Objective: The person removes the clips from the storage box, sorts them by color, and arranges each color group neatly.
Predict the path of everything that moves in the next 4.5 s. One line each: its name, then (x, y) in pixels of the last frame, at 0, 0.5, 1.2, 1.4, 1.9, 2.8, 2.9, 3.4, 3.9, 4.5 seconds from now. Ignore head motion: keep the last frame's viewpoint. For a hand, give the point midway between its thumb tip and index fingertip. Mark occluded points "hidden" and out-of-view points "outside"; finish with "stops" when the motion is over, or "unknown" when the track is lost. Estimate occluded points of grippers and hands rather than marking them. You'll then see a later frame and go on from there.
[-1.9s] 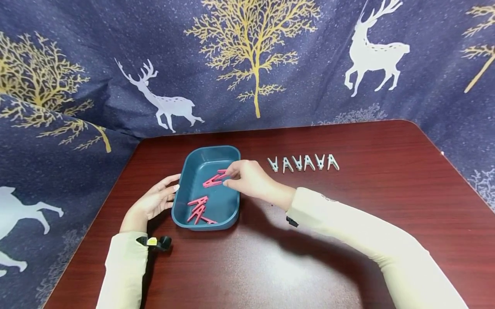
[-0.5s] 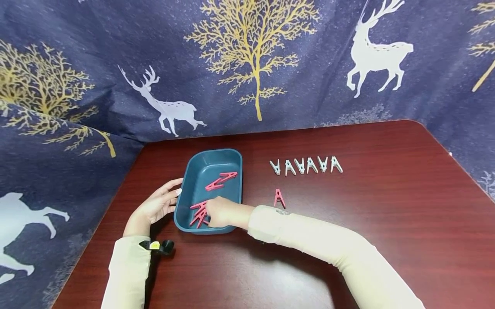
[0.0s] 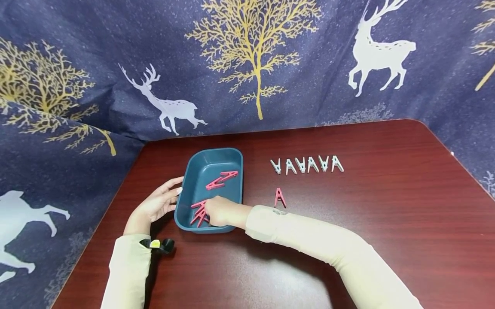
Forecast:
pink clothespin: (207, 221) (207, 222) (208, 221) (209, 221) (209, 218) (207, 214) (207, 210) (216, 190) (230, 179) (258, 178)
right hand: (209, 225) (210, 222) (211, 219) (211, 219) (212, 220) (213, 216) (212, 214) (218, 194) (234, 184) (259, 181)

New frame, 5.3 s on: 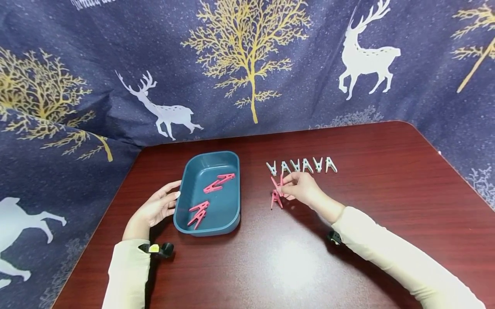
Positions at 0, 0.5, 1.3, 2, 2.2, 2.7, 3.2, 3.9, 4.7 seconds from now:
pink clothespin: (278, 186) (285, 191) (288, 196) stops
right hand: (280, 188) (287, 193) (288, 198) (289, 198) (290, 198) (292, 198) (292, 195) (276, 183) (231, 187)

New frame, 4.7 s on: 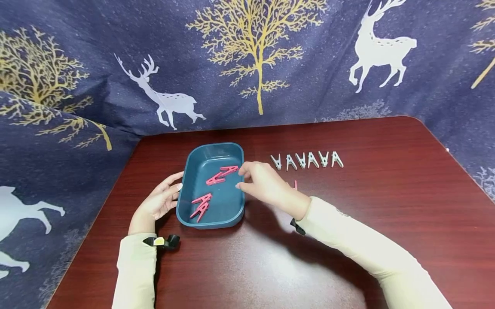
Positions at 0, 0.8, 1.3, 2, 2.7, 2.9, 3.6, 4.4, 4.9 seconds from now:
right hand: (237, 181) (207, 196) (199, 207) (200, 214) (198, 219) (199, 219) (198, 213) (191, 208) (192, 200)

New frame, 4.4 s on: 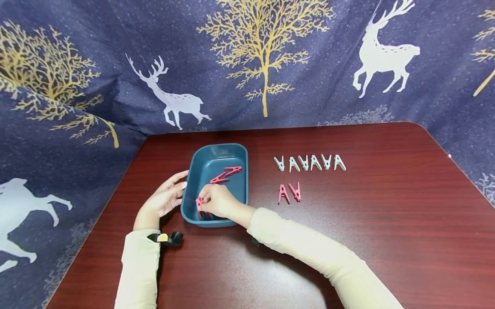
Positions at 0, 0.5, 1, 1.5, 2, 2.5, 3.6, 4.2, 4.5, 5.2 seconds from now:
pink clothespin: (202, 207) (202, 200) (217, 191) (234, 191) (255, 186) (274, 184) (306, 186) (311, 191) stops
right hand: (196, 206) (198, 198) (213, 189) (232, 187) (253, 183) (274, 182) (306, 181) (310, 187) (310, 187) (309, 180)

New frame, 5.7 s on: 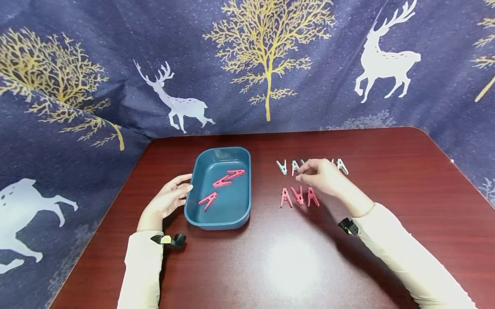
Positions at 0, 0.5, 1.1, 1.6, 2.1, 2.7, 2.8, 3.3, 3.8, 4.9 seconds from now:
pink clothespin: (236, 174) (236, 174) (236, 174) (236, 174) (236, 174) (229, 172) (229, 173) (229, 174) (228, 171) (226, 166)
right hand: (298, 176) (273, 170) (238, 171) (227, 174) (227, 171) (227, 173) (228, 175) (231, 174) (228, 173) (226, 170)

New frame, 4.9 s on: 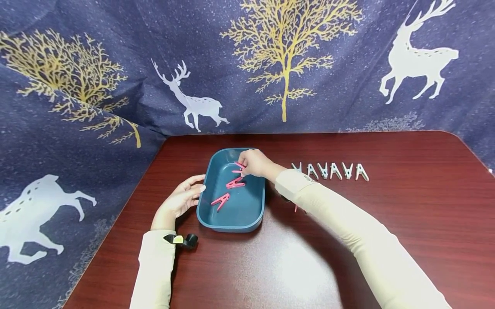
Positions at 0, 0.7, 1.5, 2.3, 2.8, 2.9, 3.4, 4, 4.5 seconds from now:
pink clothespin: (241, 169) (242, 171) (250, 175) (265, 174) (279, 177) (281, 177) (298, 184) (323, 192) (337, 195)
right hand: (239, 171) (242, 175) (249, 177) (265, 175) (280, 177) (283, 178) (300, 184) (324, 193) (337, 197)

